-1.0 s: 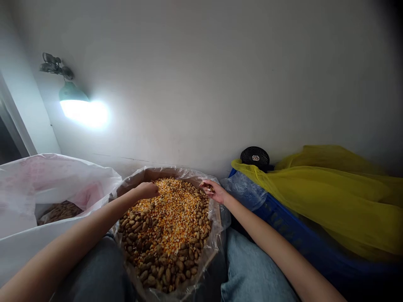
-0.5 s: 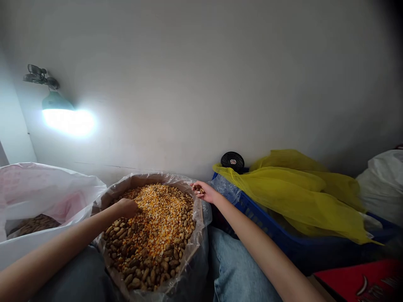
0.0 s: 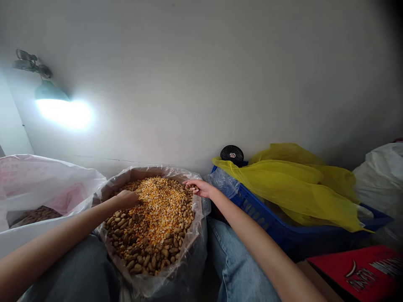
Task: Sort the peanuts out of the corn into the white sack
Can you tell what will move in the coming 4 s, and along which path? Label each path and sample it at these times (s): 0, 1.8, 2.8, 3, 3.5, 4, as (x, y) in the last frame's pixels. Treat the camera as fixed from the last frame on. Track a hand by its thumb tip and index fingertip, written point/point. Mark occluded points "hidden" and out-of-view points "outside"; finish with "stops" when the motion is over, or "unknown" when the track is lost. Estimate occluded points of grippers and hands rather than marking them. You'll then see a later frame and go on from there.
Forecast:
handful of peanuts in shells: (193, 189) (184, 178) (184, 185) (184, 187) (186, 180) (184, 183)
right hand: (186, 184)/(185, 184) (183, 171)/(182, 176) (182, 191)/(182, 188) (180, 182)/(181, 183) (184, 174)/(184, 177) (182, 177)/(180, 180)

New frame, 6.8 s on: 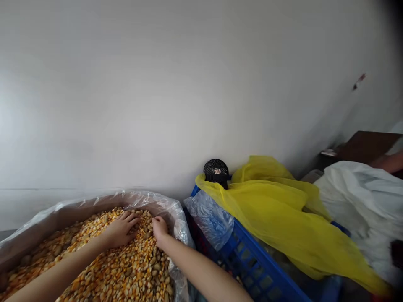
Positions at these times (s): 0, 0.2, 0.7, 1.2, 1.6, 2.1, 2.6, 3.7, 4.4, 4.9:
left hand: (134, 233)/(142, 222) (129, 234)/(135, 223) (132, 233)/(130, 233) (133, 225)/(132, 233) (123, 235)/(129, 229) (116, 235)/(120, 230) (127, 232)/(125, 231) (114, 236)/(110, 235) (124, 220)/(122, 229) (130, 235)/(126, 236)
right hand: (152, 220)/(146, 220) (143, 225)/(138, 225) (137, 224)/(134, 230) (142, 211)/(127, 226) (139, 226)/(134, 229) (141, 237)/(136, 237) (145, 230)/(142, 227) (142, 226)/(144, 231) (146, 216)/(143, 226) (142, 225)/(142, 232)

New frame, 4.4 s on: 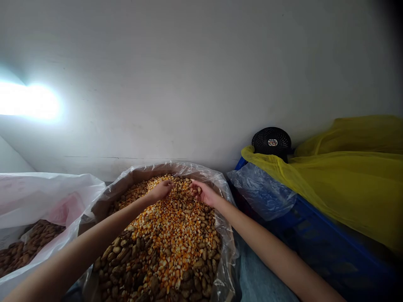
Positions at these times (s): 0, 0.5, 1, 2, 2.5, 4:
handful of peanuts in shells: (196, 191) (194, 196) (197, 195) (199, 188) (195, 199) (202, 193)
handful of peanuts in shells: hidden hidden (165, 183) (170, 198) hidden hidden
left hand: (175, 182)/(174, 189) (181, 194)/(178, 195) (167, 171)/(168, 179) (176, 202)/(172, 200) (181, 194)/(177, 197) (181, 191)/(181, 194)
right hand: (192, 181)/(190, 189) (190, 188)/(190, 193) (191, 183)/(195, 192) (197, 177)/(197, 185) (192, 207)/(189, 205) (196, 184)/(196, 190)

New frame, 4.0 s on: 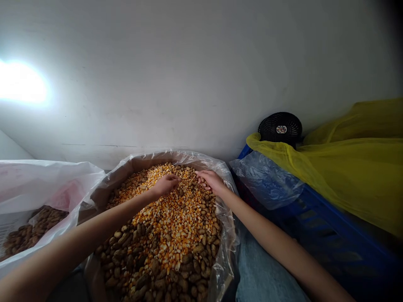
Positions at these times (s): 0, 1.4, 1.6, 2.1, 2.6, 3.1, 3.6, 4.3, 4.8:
handful of peanuts in shells: hidden hidden hidden (166, 178) (165, 176) (173, 188) hidden hidden hidden
left hand: (181, 180)/(181, 183) (178, 183)/(175, 181) (178, 186)/(176, 184) (173, 169)/(173, 174) (165, 167)/(168, 167) (182, 178)/(182, 186) (186, 208)/(184, 206) (185, 206)/(183, 205) (184, 197)/(181, 200)
right hand: (197, 172)/(197, 178) (193, 183)/(193, 184) (195, 188)/(192, 188) (189, 182)/(191, 186) (200, 167)/(198, 169) (198, 167)/(194, 173) (194, 196)/(190, 196) (192, 193)/(191, 192) (190, 192)/(192, 192)

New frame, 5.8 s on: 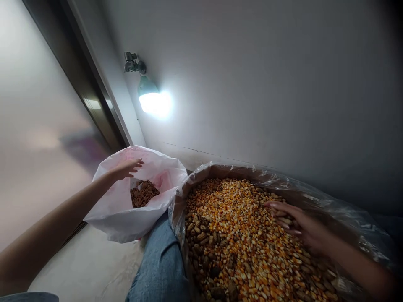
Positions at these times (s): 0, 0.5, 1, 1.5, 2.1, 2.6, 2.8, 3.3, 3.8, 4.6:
left hand: (144, 159)/(145, 164) (148, 144)/(151, 143) (193, 200)/(198, 199) (193, 205)/(193, 207) (192, 212)/(190, 212) (195, 200)/(196, 202) (197, 202)/(194, 210) (194, 226)/(189, 224) (197, 192)/(196, 202) (203, 236)/(202, 233)
right hand: (270, 203)/(270, 206) (176, 155)/(174, 156) (255, 205)/(249, 207) (229, 243)/(224, 241) (208, 231)/(205, 229) (221, 214)/(221, 219) (212, 229)/(211, 230) (206, 242)/(207, 240) (221, 217)/(222, 229) (222, 252)/(217, 246)

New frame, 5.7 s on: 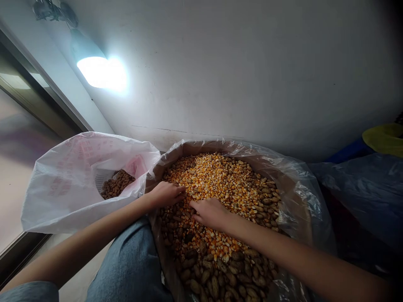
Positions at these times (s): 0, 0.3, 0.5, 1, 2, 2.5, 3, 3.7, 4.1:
handful of peanuts in shells: hidden (206, 200) (207, 200) hidden hidden hidden (216, 204) (206, 219) hidden
handful of peanuts in shells: hidden (169, 185) (166, 179) hidden hidden hidden (173, 200) hidden hidden
left hand: (185, 197)/(183, 195) (179, 176)/(177, 184) (172, 169)/(176, 175) (181, 206)/(181, 202) (182, 219)/(177, 215) (180, 220)/(179, 218) (182, 193)/(179, 199) (182, 204)/(177, 207) (171, 219)/(164, 226)
right hand: (196, 214)/(194, 211) (196, 193)/(198, 198) (197, 188)/(199, 196) (190, 217)/(189, 213) (196, 213)/(196, 212) (199, 222)/(192, 213) (203, 197)/(201, 199) (189, 207)/(189, 214) (180, 230)/(177, 223)

